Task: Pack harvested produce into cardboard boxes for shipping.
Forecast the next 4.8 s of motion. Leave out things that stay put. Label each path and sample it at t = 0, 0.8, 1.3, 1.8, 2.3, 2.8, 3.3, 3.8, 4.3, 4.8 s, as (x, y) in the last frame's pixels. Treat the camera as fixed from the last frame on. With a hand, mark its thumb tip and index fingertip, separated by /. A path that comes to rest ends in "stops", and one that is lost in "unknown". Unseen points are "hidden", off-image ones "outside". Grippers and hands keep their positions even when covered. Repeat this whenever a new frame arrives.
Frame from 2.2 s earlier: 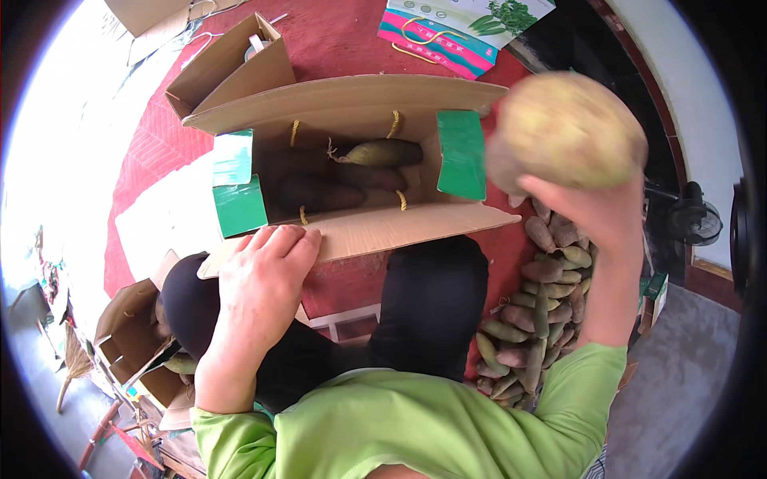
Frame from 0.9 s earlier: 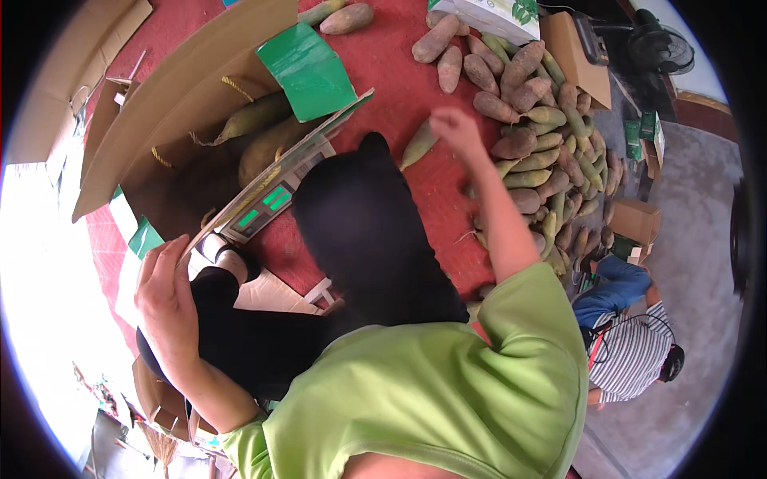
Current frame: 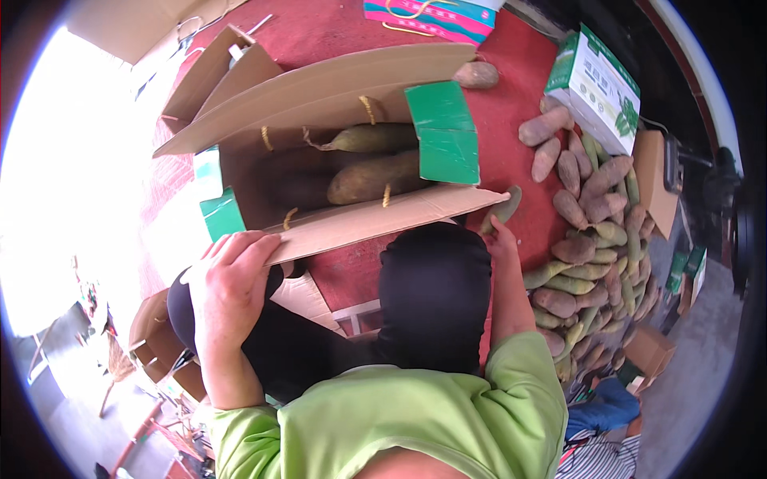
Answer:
green radish: (502, 208) (417, 127) (298, 155) (293, 158) stops
green radish: hidden hidden hidden hidden (542, 272) (542, 272) (550, 272) (506, 264) (486, 265) (542, 190)
green cardboard box with yellow rope handles: (336, 156) (297, 172) (303, 172) (329, 160) (343, 146) (344, 139) (349, 139) (345, 145) (340, 152) (310, 161)
left hand: (266, 260)/(273, 240) (274, 256)/(279, 241) (274, 263)/(282, 240) (272, 247)/(277, 230) (250, 239)/(253, 223) (233, 229)/(239, 213) (231, 237)/(235, 219) unknown
right hand: (489, 216)/(487, 218) (498, 211)/(479, 150) (312, 153)/(330, 116) (486, 123)/(473, 87) (472, 246)/(469, 237) (444, 300)/(445, 296) (515, 274)/(523, 270) (475, 264)/(483, 254) (494, 275)/(495, 258) (530, 219)/(543, 189)

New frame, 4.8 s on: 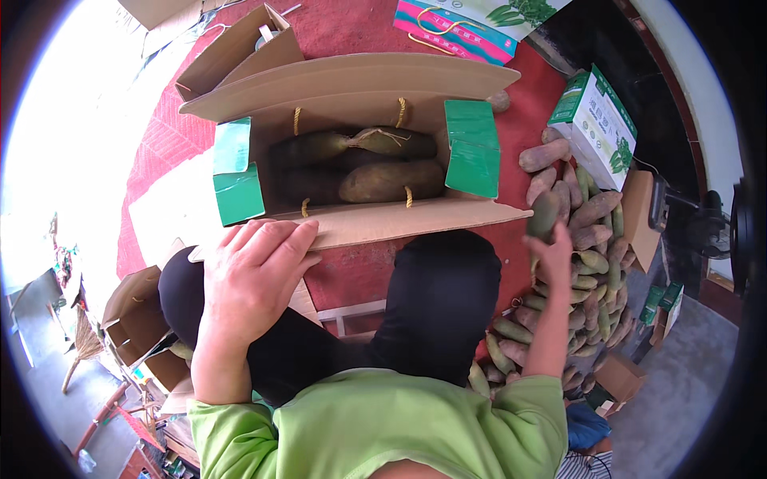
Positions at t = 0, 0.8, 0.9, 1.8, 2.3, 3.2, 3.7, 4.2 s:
green radish: (543, 216) (338, 187) stops
long pale green radish: hidden hidden hidden (466, 258) (466, 258) (484, 261) (495, 263) hidden
green cardboard box with yellow rope handles: (356, 153) (352, 140) (353, 144) (351, 135) (351, 132) (353, 147) (358, 138) (355, 145)
left hand: (311, 258)/(309, 224) (303, 238)/(305, 210) (298, 238)/(298, 208) (292, 209)/(300, 186) (282, 200)/(290, 175) (305, 225)/(302, 200) (296, 248)/(291, 223) (297, 253)/(291, 224)
right hand: (526, 241)/(541, 215) (331, 151)/(322, 113) (372, 115)/(370, 74) (442, 292)/(444, 284) (451, 289)/(450, 288) (492, 262)/(482, 264) (503, 269)/(493, 269) (484, 266)/(477, 267)

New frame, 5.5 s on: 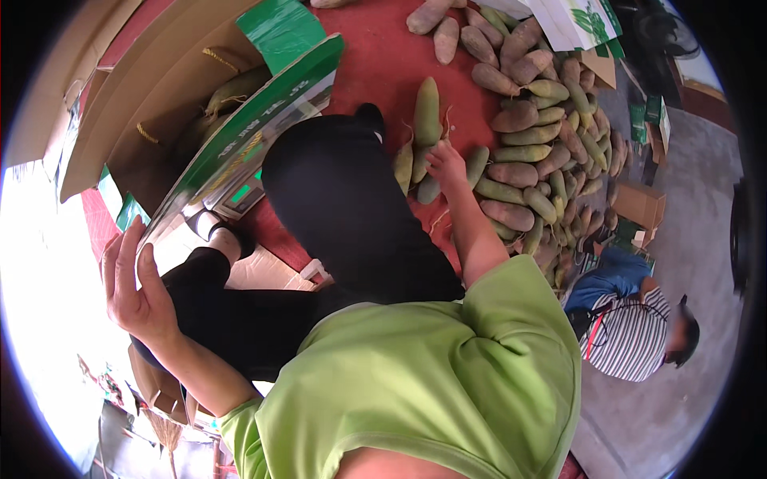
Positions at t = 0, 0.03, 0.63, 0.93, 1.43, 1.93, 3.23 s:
long pale green radish: (427, 111) (411, 99) stops
plump green radish with long root: (403, 168) (403, 168) (409, 134) (415, 101) outside (164, 116) (212, 118)
left hand: (145, 238)/(138, 219) (143, 238)/(137, 219) (170, 222)/(150, 202) (164, 238)/(138, 218) (165, 264)/(133, 244) (160, 263)/(131, 241) (124, 224)/(114, 208)
right hand: (441, 146)/(438, 145) (441, 149)/(440, 147) (438, 182)/(447, 179) (438, 177)/(446, 175) (488, 51)/outside (238, 77)/(230, 61) (427, 151)/(424, 146)

